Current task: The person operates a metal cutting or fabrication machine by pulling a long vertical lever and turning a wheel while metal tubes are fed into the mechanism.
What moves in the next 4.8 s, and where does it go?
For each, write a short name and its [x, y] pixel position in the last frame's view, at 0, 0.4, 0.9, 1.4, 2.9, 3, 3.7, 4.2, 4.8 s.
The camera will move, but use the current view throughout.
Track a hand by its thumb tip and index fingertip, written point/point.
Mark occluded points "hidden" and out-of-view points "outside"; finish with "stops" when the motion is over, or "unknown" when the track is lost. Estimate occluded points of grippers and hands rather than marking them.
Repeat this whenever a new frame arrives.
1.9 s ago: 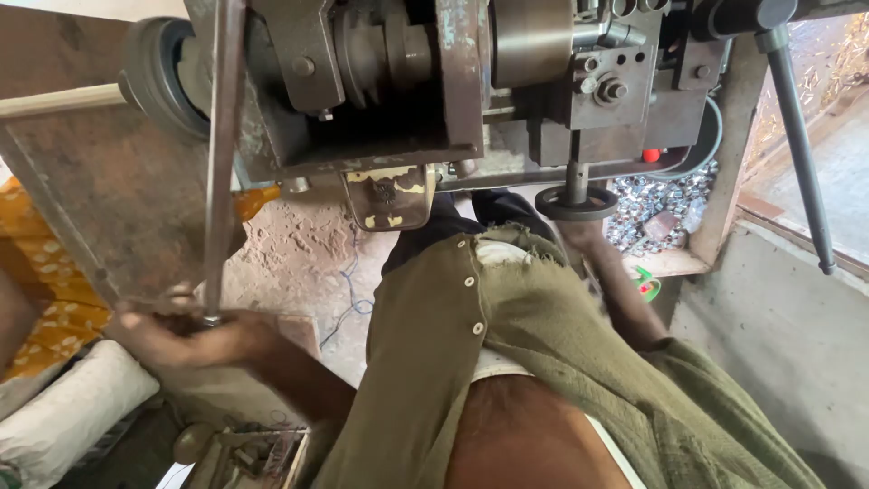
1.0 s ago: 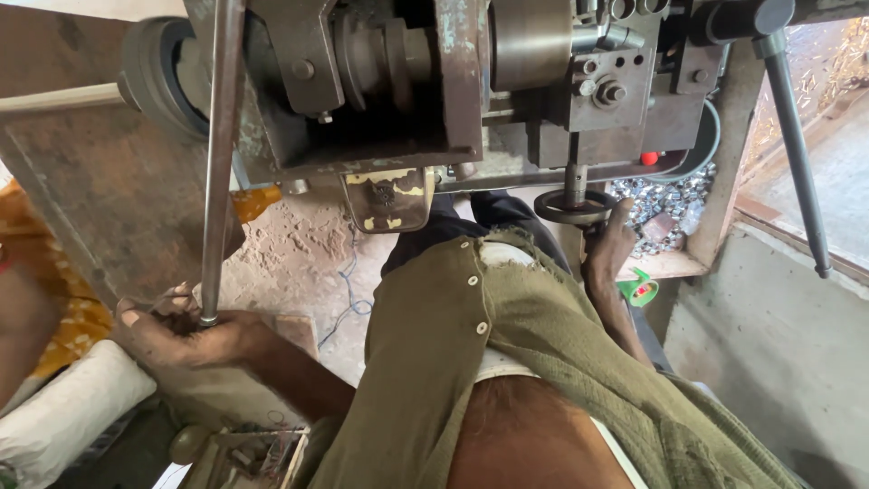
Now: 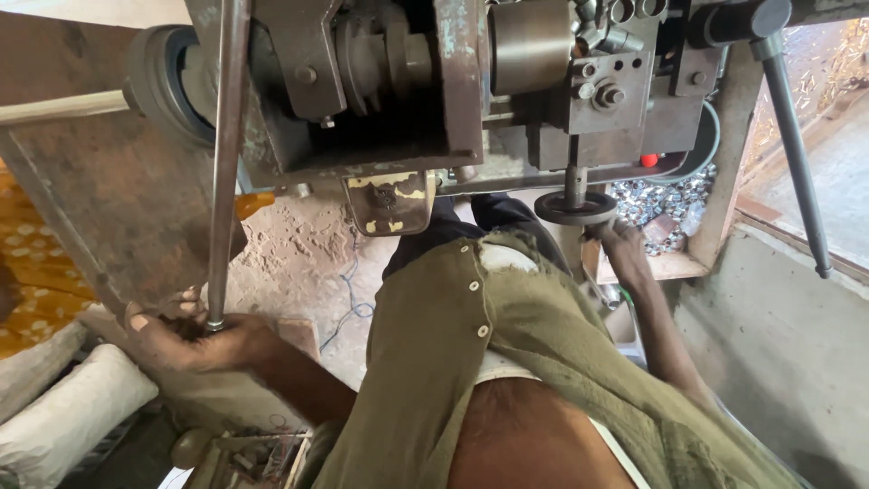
left hand: [186, 294]/[142, 323] [204, 309]/[167, 334] [191, 298]/[133, 321] [202, 300]/[135, 321] [180, 292]/[133, 323] [184, 290]/[134, 318] [197, 290]/[136, 323] [200, 303]/[139, 322] [196, 307]/[159, 332]
right hand: [593, 229]/[581, 230] [559, 208]/[542, 203] [564, 220]/[566, 205] [640, 206]/[595, 226] [542, 221]/[545, 216] [547, 231]/[543, 226] [632, 204]/[592, 210] [608, 208]/[586, 218] [552, 237]/[542, 234]

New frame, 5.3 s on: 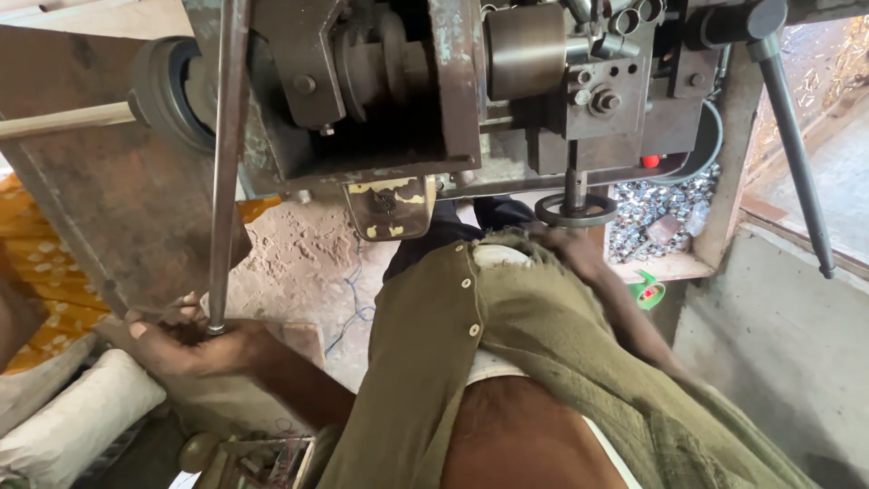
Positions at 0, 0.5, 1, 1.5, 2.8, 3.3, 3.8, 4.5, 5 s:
long steel lever: [225, 167] [226, 168] [249, 165] [250, 165] [224, 164] stops
left hand: [187, 312]/[149, 336] [184, 311]/[151, 328] [201, 339]/[193, 314] [236, 320]/[195, 337] [189, 308]/[137, 326] [183, 312]/[147, 334] [196, 306]/[143, 326] [175, 310]/[132, 331] [191, 308]/[140, 330]
right hand: [553, 236]/[544, 228] [594, 220]/[582, 215] [584, 216]/[583, 199] [564, 217]/[559, 210] [637, 204]/[592, 226] [629, 203]/[595, 234] [598, 227]/[588, 219] [547, 237]/[543, 236] [578, 217]/[562, 230]

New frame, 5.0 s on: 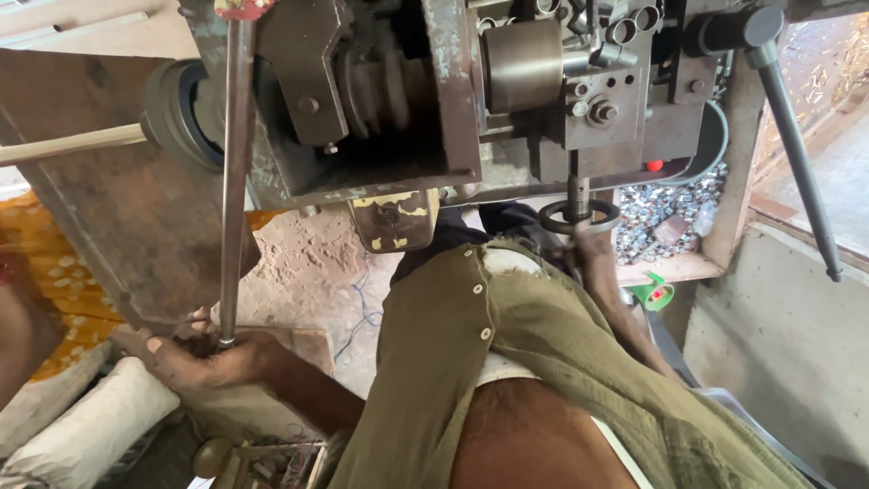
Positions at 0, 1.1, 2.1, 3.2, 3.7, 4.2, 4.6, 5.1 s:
left hand: [205, 317]/[156, 340] [190, 328]/[158, 350] [201, 315]/[152, 343] [215, 322]/[163, 347] [203, 326]/[167, 350] [222, 307]/[165, 351] [198, 316]/[149, 338] [199, 327]/[167, 351]
right hand: [585, 220]/[570, 232] [560, 220]/[561, 220] [581, 219]/[578, 209] [576, 220]/[570, 226] [550, 244]/[543, 242] [560, 235]/[558, 224] [559, 230]/[557, 236] [650, 209]/[607, 232]

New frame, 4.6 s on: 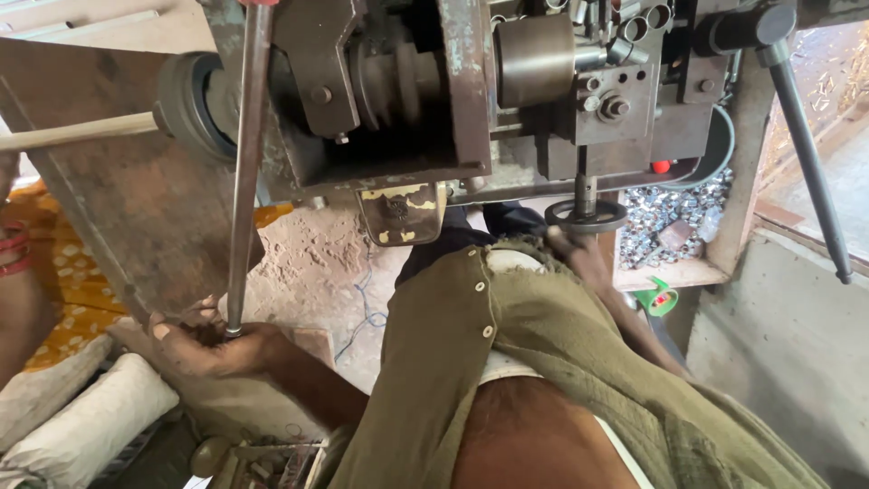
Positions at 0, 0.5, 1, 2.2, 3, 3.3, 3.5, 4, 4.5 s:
long steel lever: [246, 171] [245, 172] [250, 174] [237, 171] [243, 171] [239, 175] [246, 177] [261, 181] [253, 180]
left hand: [202, 306]/[153, 326] [202, 318]/[170, 340] [213, 304]/[171, 338] [207, 299]/[159, 333] [215, 300]/[168, 333] [207, 300]/[160, 334] [193, 310]/[162, 333] [177, 333]/[175, 299] [151, 318]/[158, 292]
right hand: [559, 232]/[557, 238] [649, 211]/[607, 234] [573, 226]/[582, 222] [583, 216]/[584, 208] [648, 212]/[610, 240] [629, 206]/[600, 235] [540, 222]/[548, 218] [553, 227]/[552, 222] [590, 233]/[580, 232]

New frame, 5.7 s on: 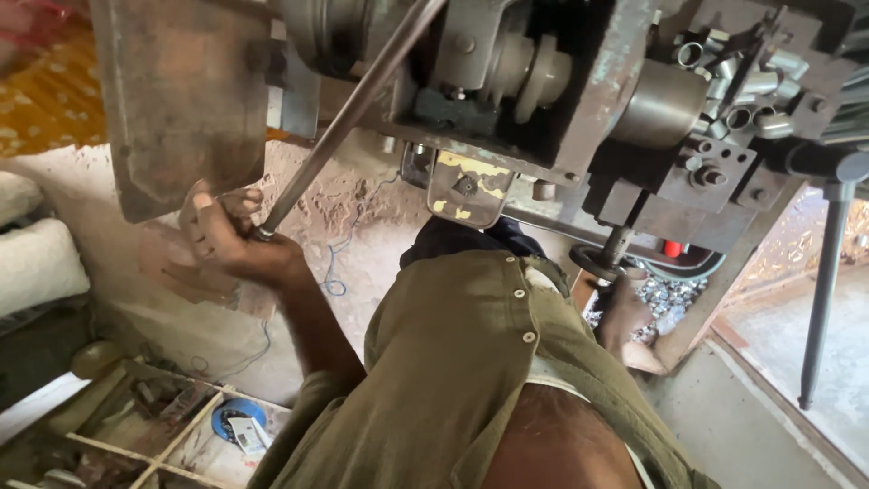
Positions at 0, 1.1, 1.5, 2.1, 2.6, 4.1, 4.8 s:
long steel lever: [356, 109] [337, 120] [337, 118] [363, 89] [355, 98] [341, 81] [328, 80]
black handwheel: [606, 266] [604, 254] [611, 249] [607, 276] hidden [611, 249] [604, 258]
left hand: [203, 203]/[207, 182] [185, 215]/[193, 192] [186, 214]/[194, 190] [205, 212]/[205, 196] [207, 215]/[208, 196] [299, 246]/[216, 228] [240, 211]/[181, 205]
right hand: [635, 274]/[611, 281] [585, 271]/[580, 261] [581, 258]/[579, 247] [578, 259]/[574, 251] [578, 251]/[573, 246] [614, 259]/[602, 253] [667, 274]/[617, 274]

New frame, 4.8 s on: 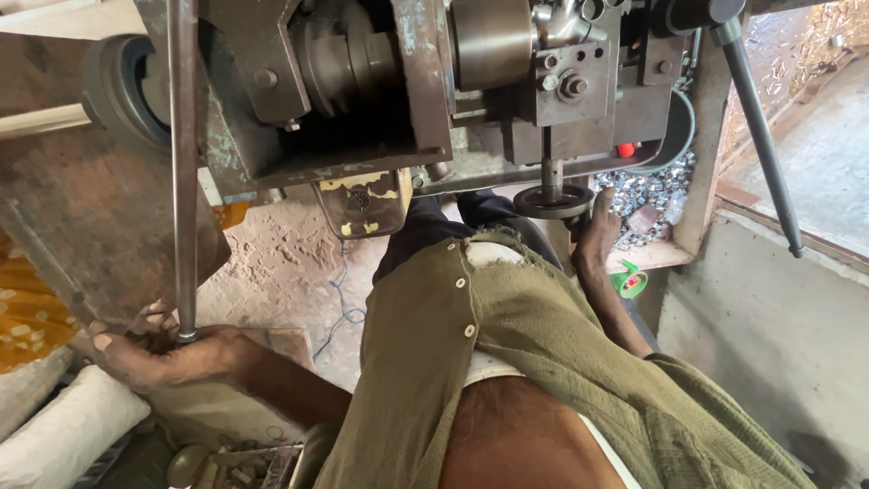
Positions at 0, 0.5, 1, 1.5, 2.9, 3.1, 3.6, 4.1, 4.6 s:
left hand: [156, 319]/[97, 339] [157, 310]/[112, 341] [178, 323]/[139, 358] [152, 322]/[114, 347] [153, 314]/[112, 347] [148, 324]/[109, 344] [161, 321]/[119, 340] [150, 323]/[109, 336] [140, 314]/[100, 335]
right hand: [615, 191]/[573, 208] [534, 201]/[531, 203] [547, 206]/[534, 194] [568, 210]/[562, 198] [540, 204]/[537, 205] [557, 232]/[541, 244] [509, 230]/[501, 207] [564, 225]/[553, 224] [581, 200]/[555, 214]

